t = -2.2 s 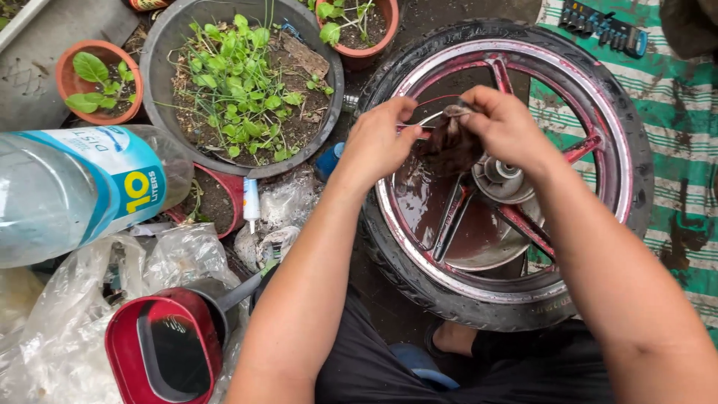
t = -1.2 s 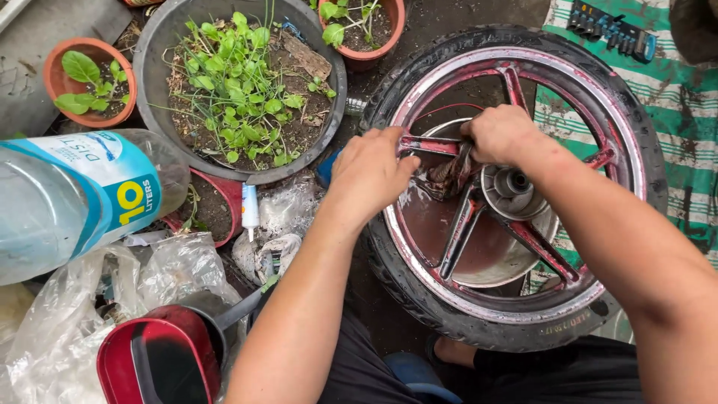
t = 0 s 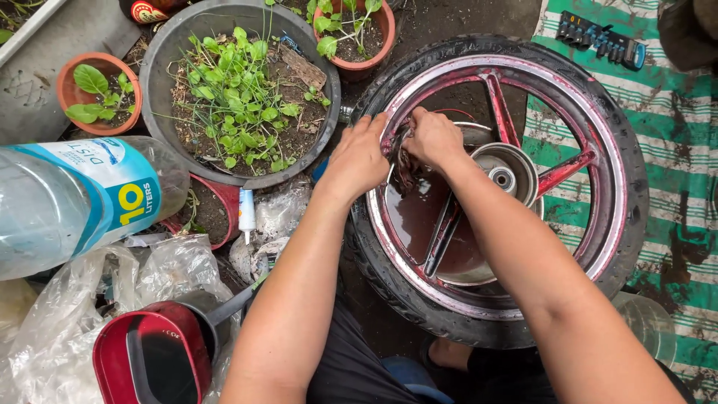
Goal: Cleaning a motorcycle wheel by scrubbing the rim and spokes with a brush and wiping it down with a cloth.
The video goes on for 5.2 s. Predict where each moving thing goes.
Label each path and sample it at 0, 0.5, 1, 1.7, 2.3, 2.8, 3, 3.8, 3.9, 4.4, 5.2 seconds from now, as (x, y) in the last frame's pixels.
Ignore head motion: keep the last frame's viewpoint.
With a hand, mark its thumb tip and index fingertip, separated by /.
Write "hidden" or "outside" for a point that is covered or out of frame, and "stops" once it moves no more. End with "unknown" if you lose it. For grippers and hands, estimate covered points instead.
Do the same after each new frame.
wet brown cloth: (402, 157) (411, 190) (401, 174) (384, 147) (399, 110) (387, 127) (403, 82) hidden hidden hidden (424, 187)
left hand: (372, 158)/(382, 118) (375, 147)/(373, 110) (378, 138)/(369, 115) (372, 135)/(348, 121) (371, 119)/(346, 115) (377, 110)/(348, 115) (368, 109)/(344, 111) (384, 114)/(351, 115) (383, 112)/(351, 114) (383, 114)/(352, 115) (405, 164)/(414, 161)
right hand: (409, 141)/(417, 131) (422, 189)/(431, 143) (402, 222)/(405, 221) (350, 185)/(375, 153) (358, 126)/(393, 109) (351, 161)/(375, 131) (382, 95)/(395, 88) (383, 206)/(374, 200) (379, 182)/(373, 175) (379, 207)/(378, 201) (433, 213)/(435, 202)

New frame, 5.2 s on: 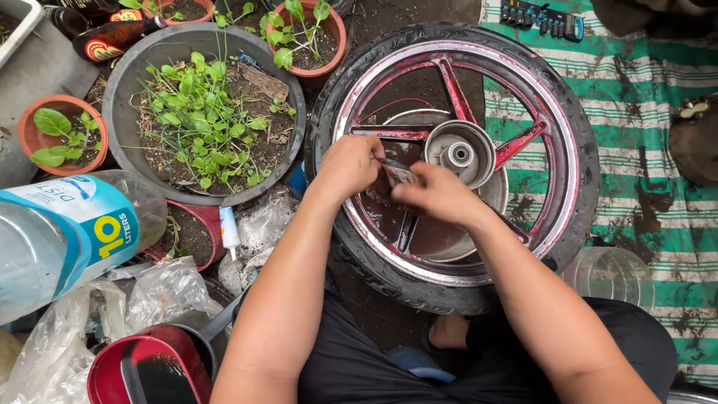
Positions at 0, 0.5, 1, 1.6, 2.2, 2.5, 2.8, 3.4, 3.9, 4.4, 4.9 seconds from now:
wet brown cloth: (395, 177) (419, 147) (411, 128) (402, 130) (399, 181) (393, 182) (359, 134) hidden hidden hidden hidden
left hand: (373, 159)/(382, 155) (338, 128)/(339, 119) (327, 129)/(330, 121) (346, 133)/(332, 118) (361, 154)/(364, 137) (326, 146)/(311, 133) (326, 148)/(312, 131) (367, 145)/(364, 114) (417, 157)/(400, 113) (392, 137)/(371, 97) (391, 131)/(365, 97)
right hand: (406, 200)/(408, 191) (446, 123)/(437, 115) (421, 115)/(413, 95) (427, 116)/(426, 115) (389, 160)/(410, 152) (380, 153)/(386, 171) (352, 158)/(364, 159) (363, 149)/(368, 150) (389, 144)/(398, 152) (391, 152)/(401, 156) (368, 150)/(370, 156)

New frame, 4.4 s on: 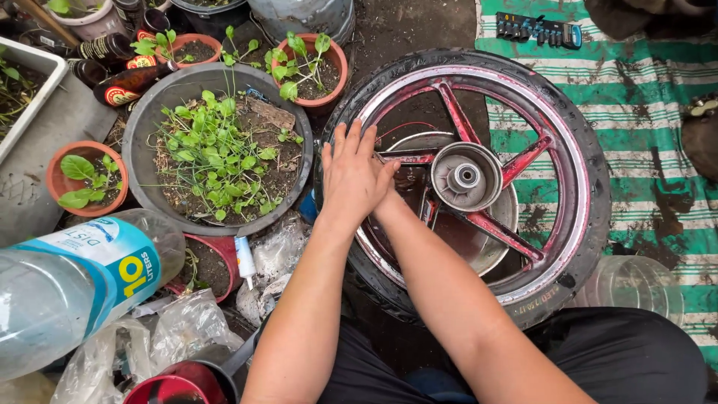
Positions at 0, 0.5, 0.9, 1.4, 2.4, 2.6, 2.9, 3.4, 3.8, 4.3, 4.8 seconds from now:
wet brown cloth: hidden hidden (411, 201) hidden hidden (385, 213) (392, 209) (401, 202) (410, 196) (409, 203) (409, 177)
left hand: (398, 167)/(374, 130) (396, 162)/(368, 130) (386, 148)/(365, 124) (374, 145)/(365, 120) (388, 148)/(376, 126) (377, 146)/(370, 127) (377, 145)/(371, 123) (380, 145)/(375, 126) (381, 146)/(375, 126) (376, 151)/(371, 142) (382, 162)/(383, 140)
right hand: (397, 177)/(408, 179) (374, 177)/(376, 182) (430, 190)/(420, 188) (382, 224)/(383, 216) (375, 168)/(384, 167) (390, 165)/(400, 165) (377, 155)/(388, 170) (401, 163)/(411, 155) (417, 160)/(423, 153) (416, 169)/(421, 158) (430, 155)/(432, 148)

